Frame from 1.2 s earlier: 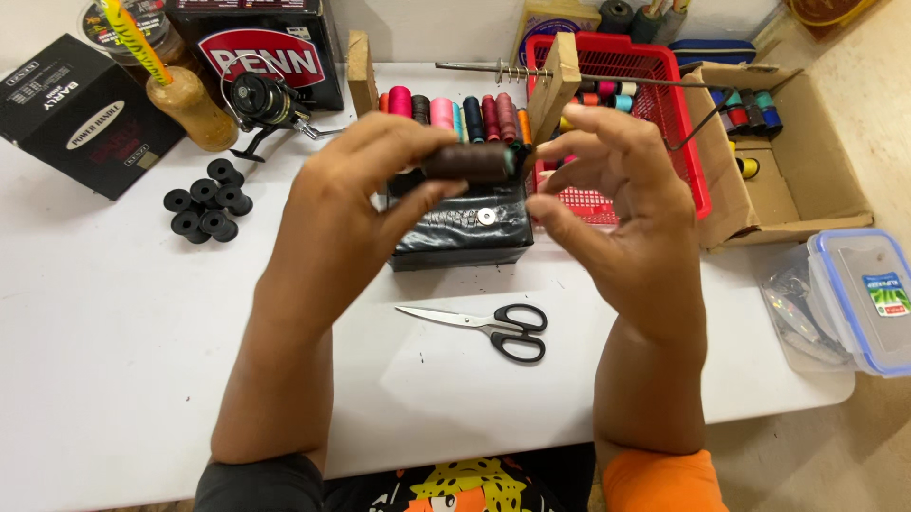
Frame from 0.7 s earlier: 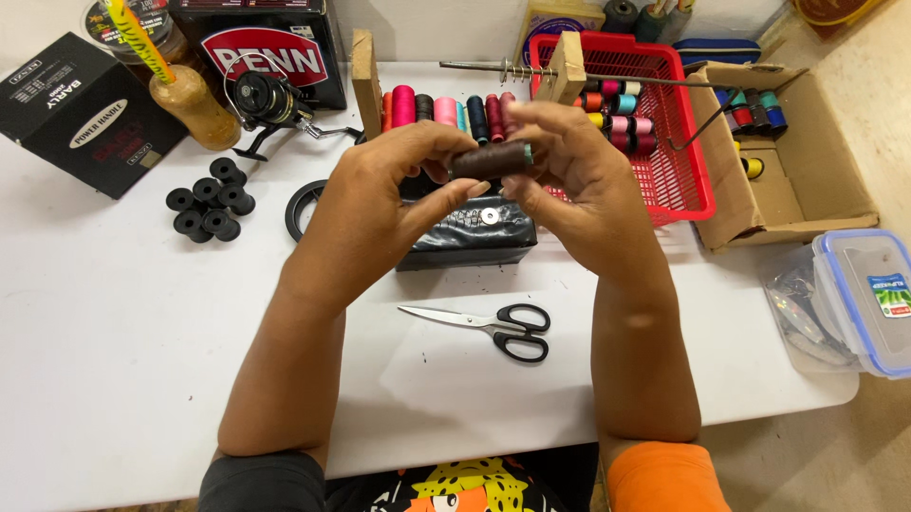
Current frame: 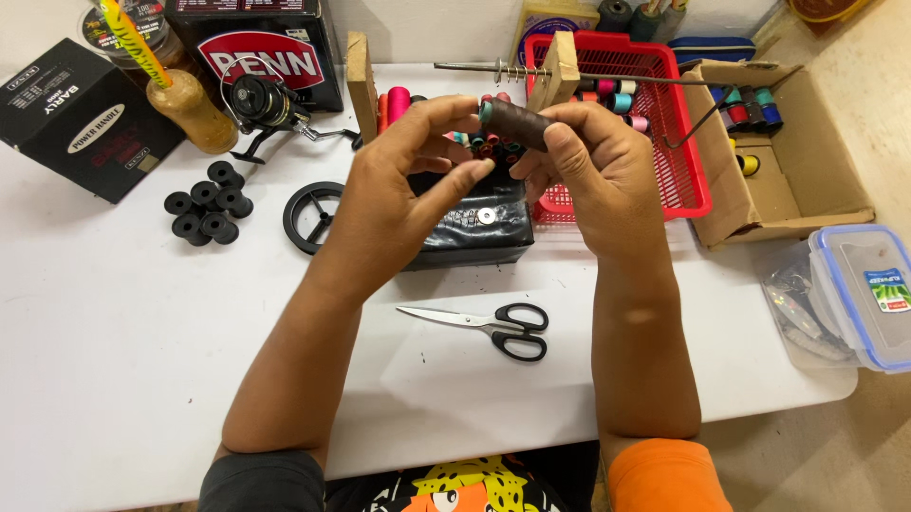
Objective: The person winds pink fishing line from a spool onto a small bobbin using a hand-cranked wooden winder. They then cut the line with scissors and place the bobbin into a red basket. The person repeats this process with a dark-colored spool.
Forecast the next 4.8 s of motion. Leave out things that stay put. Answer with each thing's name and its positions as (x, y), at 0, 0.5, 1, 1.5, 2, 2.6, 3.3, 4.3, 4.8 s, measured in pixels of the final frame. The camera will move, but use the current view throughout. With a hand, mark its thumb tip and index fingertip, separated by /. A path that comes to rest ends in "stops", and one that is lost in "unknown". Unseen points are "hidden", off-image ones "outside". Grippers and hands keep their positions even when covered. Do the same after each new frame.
dark brown thread spool with green core: (517, 122) (512, 119) (507, 124) (535, 108) (546, 107) (540, 115) (499, 119) (454, 120) (425, 105)
left hand: (484, 165)/(476, 104) (497, 151)/(497, 132) (485, 146)/(487, 142) (465, 142)/(471, 135) (459, 135)/(465, 123) (497, 171)/(500, 161) (483, 143)/(484, 106) (464, 146)/(467, 123) (439, 127)/(439, 99)
right hand: (551, 129)/(531, 125) (523, 152)/(538, 132) (516, 159)/(534, 137) (570, 125)/(548, 104) (588, 117)/(547, 88) (576, 128)/(535, 91) (487, 157)/(548, 94) (516, 157)/(520, 164) (544, 144)/(546, 153)

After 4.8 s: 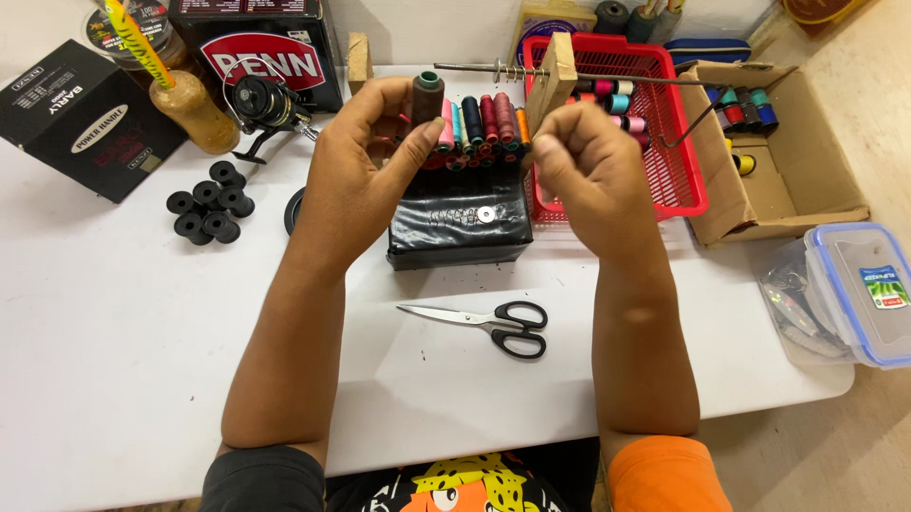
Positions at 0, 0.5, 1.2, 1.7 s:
dark brown thread spool with green core: (426, 104) (479, 150) (499, 132) (511, 127)
left hand: (440, 125)/(440, 98) (473, 177)/(482, 141) (490, 175)/(493, 197) (441, 138)/(458, 157)
right hand: (542, 142)/(544, 151) (491, 160)/(484, 111) (509, 143)/(518, 114) (525, 136)/(523, 109)

